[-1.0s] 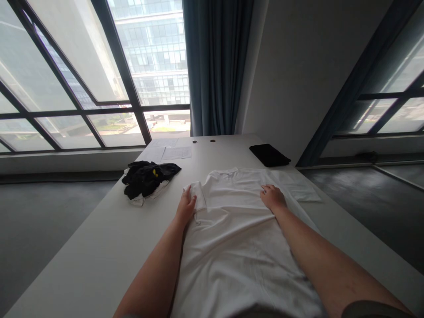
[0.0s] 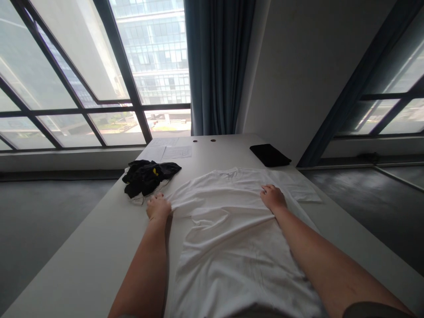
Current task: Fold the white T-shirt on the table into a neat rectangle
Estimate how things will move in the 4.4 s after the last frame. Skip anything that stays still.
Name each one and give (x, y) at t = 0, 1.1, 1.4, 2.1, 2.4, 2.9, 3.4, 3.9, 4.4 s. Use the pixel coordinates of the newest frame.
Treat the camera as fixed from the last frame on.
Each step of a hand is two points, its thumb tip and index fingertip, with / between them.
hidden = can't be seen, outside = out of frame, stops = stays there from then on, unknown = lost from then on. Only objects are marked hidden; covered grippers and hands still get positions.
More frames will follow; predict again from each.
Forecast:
white T-shirt: (235, 229) (235, 229) (235, 229) (233, 227) (231, 225) (231, 219) (233, 223) stops
left hand: (166, 202)/(162, 196) (171, 194)/(172, 191) (169, 198)/(168, 192) (189, 200)/(186, 192) (188, 198)/(186, 191) (181, 193)/(180, 189) (178, 206)/(173, 199) (173, 207)/(172, 205) (173, 210)/(174, 197)
right hand: (263, 191)/(262, 186) (263, 191)/(262, 187) (263, 191)/(262, 187) (254, 188)/(257, 182) (212, 187)/(212, 178) unknown

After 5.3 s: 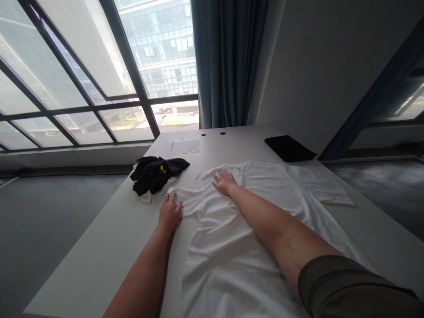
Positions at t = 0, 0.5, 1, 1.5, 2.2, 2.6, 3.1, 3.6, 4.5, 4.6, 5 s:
white T-shirt: (246, 227) (247, 222) (247, 221) (246, 222) (256, 224) (259, 226) (257, 225) (258, 226) (254, 220) (254, 220) (249, 217)
left hand: (179, 203)/(175, 193) (179, 201)/(176, 188) (183, 199)/(180, 183) (180, 198)/(176, 186) (176, 190)/(174, 183) (202, 181)/(200, 167) (221, 191)/(214, 182) (204, 181)/(197, 176) (209, 171)/(202, 166) (209, 170)/(201, 165) (205, 169)/(199, 164)
right hand: (213, 182)/(213, 174) (226, 171)/(228, 166) (228, 173)/(230, 166) (256, 182)/(252, 175) (305, 202)/(298, 194) (304, 203)/(298, 194) (305, 203)/(298, 194) (304, 203)/(297, 193) (296, 184)/(301, 181) (289, 181)/(292, 175) (303, 177)/(310, 172)

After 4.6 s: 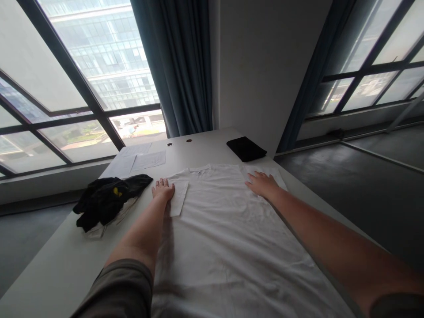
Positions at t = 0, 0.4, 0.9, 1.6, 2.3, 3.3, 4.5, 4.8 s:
white T-shirt: (221, 228) (218, 224) (218, 225) (214, 227) (212, 233) (207, 234) (205, 230) (204, 228)
left hand: (173, 184)/(166, 179) (170, 183)/(164, 178) (165, 182)/(159, 179) (152, 195)/(151, 191) (150, 237)/(153, 224) (150, 237)/(153, 224) (150, 231)/(152, 217) (150, 230)/(152, 217)
right hand: (246, 182)/(249, 176) (259, 175)/(265, 170) (263, 175)/(269, 170) (262, 175)/(268, 171) (275, 178)/(281, 178) (242, 176)/(233, 164) (220, 184)/(220, 175) (223, 182)/(221, 177)

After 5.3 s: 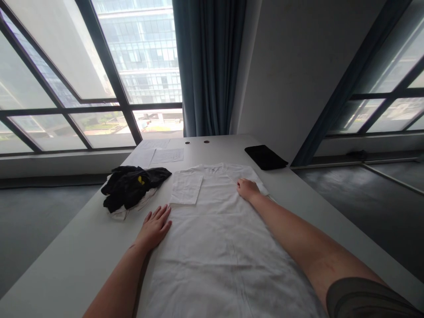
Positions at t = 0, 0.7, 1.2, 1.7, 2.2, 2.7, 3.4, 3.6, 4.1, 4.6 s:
white T-shirt: (219, 228) (218, 226) (218, 224) (219, 224) (218, 222) (221, 232) (226, 242) (225, 242) (224, 238) (225, 232)
left hand: (169, 222)/(170, 209) (169, 221)/(171, 209) (169, 222)/(171, 209) (169, 221)/(171, 208) (169, 221)/(170, 208) (167, 230)/(169, 217) (185, 312)/(193, 282) (182, 317)/(193, 288) outside/(191, 292) (214, 249)/(212, 230)
right hand: (240, 186)/(239, 186) (237, 185)/(237, 185) (246, 175)/(249, 170) (244, 173)/(247, 169) (252, 194)/(251, 185) (270, 244)/(263, 226) unknown

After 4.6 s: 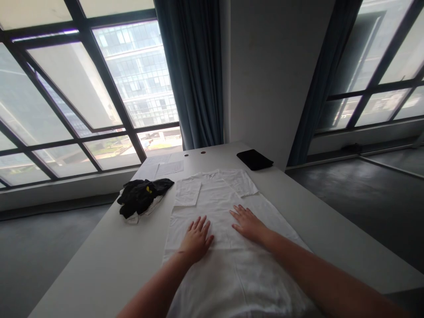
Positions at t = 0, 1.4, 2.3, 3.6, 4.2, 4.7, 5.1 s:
white T-shirt: (221, 223) (220, 216) (220, 214) (220, 221) (214, 216) (214, 211) (217, 208)
right hand: (233, 225)/(231, 212) (219, 208)/(220, 198) (237, 242)/(232, 226) (258, 243)/(255, 231) (180, 200)/(182, 198) (175, 188)/(176, 185) (176, 184)/(175, 182)

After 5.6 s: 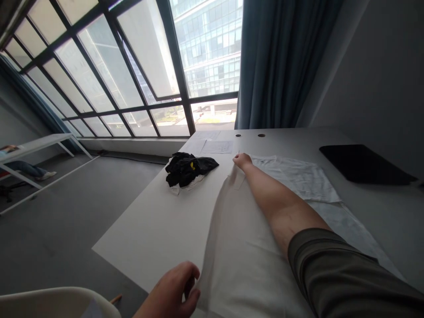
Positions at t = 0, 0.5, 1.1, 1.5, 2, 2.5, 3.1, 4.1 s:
white T-shirt: (281, 223) (291, 224) (288, 218) (284, 218) (283, 219) (283, 219) (279, 220) (286, 230)
left hand: (190, 294)/(196, 285) (231, 299)/(236, 291) (233, 268)/(237, 242) (229, 258)/(227, 239) (225, 277)/(228, 276) (241, 269)/(241, 260) (235, 262)/(238, 239) outside
right hand: (236, 161)/(235, 161) (246, 170)/(246, 166) (245, 167)/(248, 163) (247, 167)/(245, 165) (245, 169)/(245, 164) (244, 170)/(248, 164) (240, 187)/(238, 177) (355, 221)/(343, 214)

